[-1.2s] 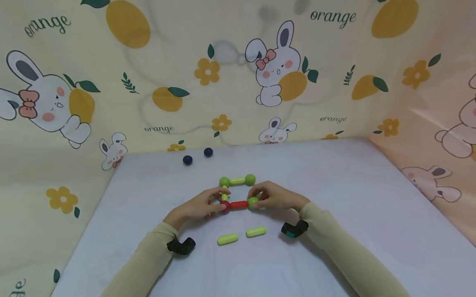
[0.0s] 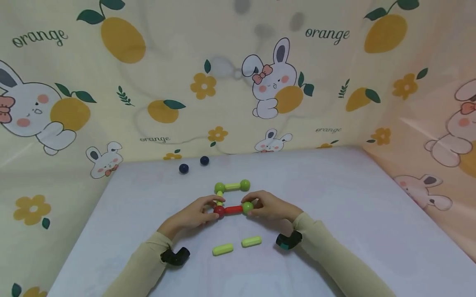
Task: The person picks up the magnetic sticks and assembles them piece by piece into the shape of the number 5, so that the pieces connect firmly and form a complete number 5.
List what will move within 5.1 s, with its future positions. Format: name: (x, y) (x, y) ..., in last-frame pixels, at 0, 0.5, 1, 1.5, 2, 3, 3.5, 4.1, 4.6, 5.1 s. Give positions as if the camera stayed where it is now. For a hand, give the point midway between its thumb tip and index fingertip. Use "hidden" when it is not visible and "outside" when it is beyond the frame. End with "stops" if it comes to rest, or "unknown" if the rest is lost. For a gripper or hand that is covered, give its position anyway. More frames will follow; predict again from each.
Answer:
lime green magnetic stick: (251, 242) (251, 242) (251, 242) (251, 242) (251, 241) (252, 222) stops
right hand: (249, 209) (247, 210) (253, 205) (252, 219) (251, 244) (256, 219) (257, 218) (253, 206) stops

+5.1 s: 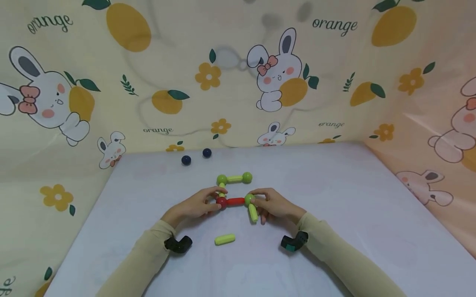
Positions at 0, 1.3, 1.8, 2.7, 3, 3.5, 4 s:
dark blue magnetic ball: (186, 160) (186, 160) (186, 160) (186, 160) (187, 160) (189, 166) (194, 171)
left hand: (229, 199) (224, 200) (217, 200) (191, 159) (191, 158) (194, 166) (199, 170)

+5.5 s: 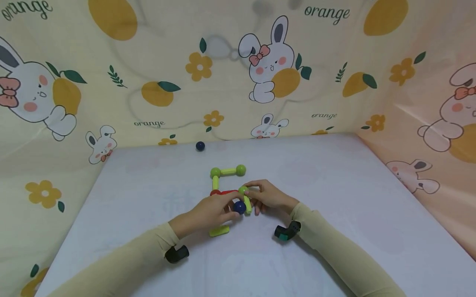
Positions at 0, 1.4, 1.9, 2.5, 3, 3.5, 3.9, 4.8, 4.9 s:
dark blue magnetic ball: (239, 208) (249, 219) stops
left hand: (246, 209) (256, 220) (256, 220) (255, 216) (246, 210) (232, 208) (228, 214) (223, 228) (223, 227)
right hand: (247, 190) (247, 190) (247, 191) (247, 191) (247, 190) (249, 188) (254, 190) (251, 219) (251, 219)

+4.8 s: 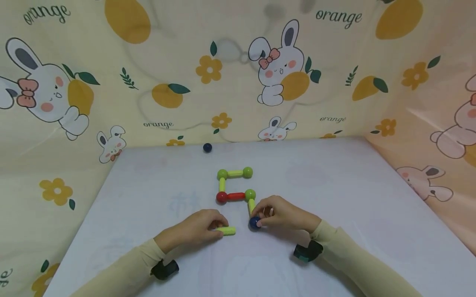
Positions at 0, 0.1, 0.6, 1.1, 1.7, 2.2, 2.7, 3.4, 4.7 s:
lime green magnetic stick: (226, 231) (226, 230) (230, 225) (240, 223) stops
left hand: (229, 230) (229, 229) (234, 224) (243, 222) (243, 221) (235, 211) (228, 195) (212, 165) (210, 147)

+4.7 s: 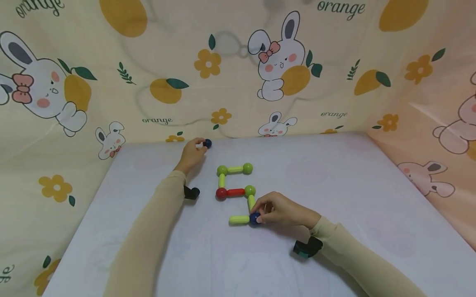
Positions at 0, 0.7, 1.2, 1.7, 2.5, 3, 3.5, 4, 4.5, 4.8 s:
dark blue magnetic ball: (207, 144) (207, 143) (206, 149) (202, 152) (197, 158) (200, 167) (207, 177) (211, 189) (213, 196) (215, 201)
left hand: (210, 144) (213, 143) (211, 149) (207, 151) (202, 157) (206, 166) (212, 177) (217, 190) (219, 197) (220, 201)

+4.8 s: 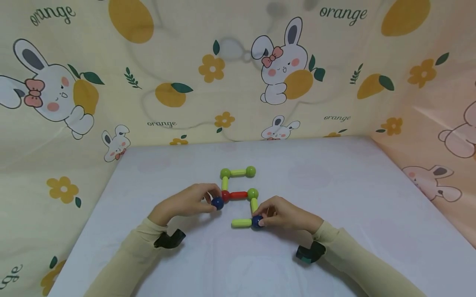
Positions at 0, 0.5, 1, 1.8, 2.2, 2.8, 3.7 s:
dark blue magnetic ball: (218, 203) (221, 212) (223, 215) (225, 219) stops
left hand: (223, 204) (227, 213) (229, 217) (230, 220) stops

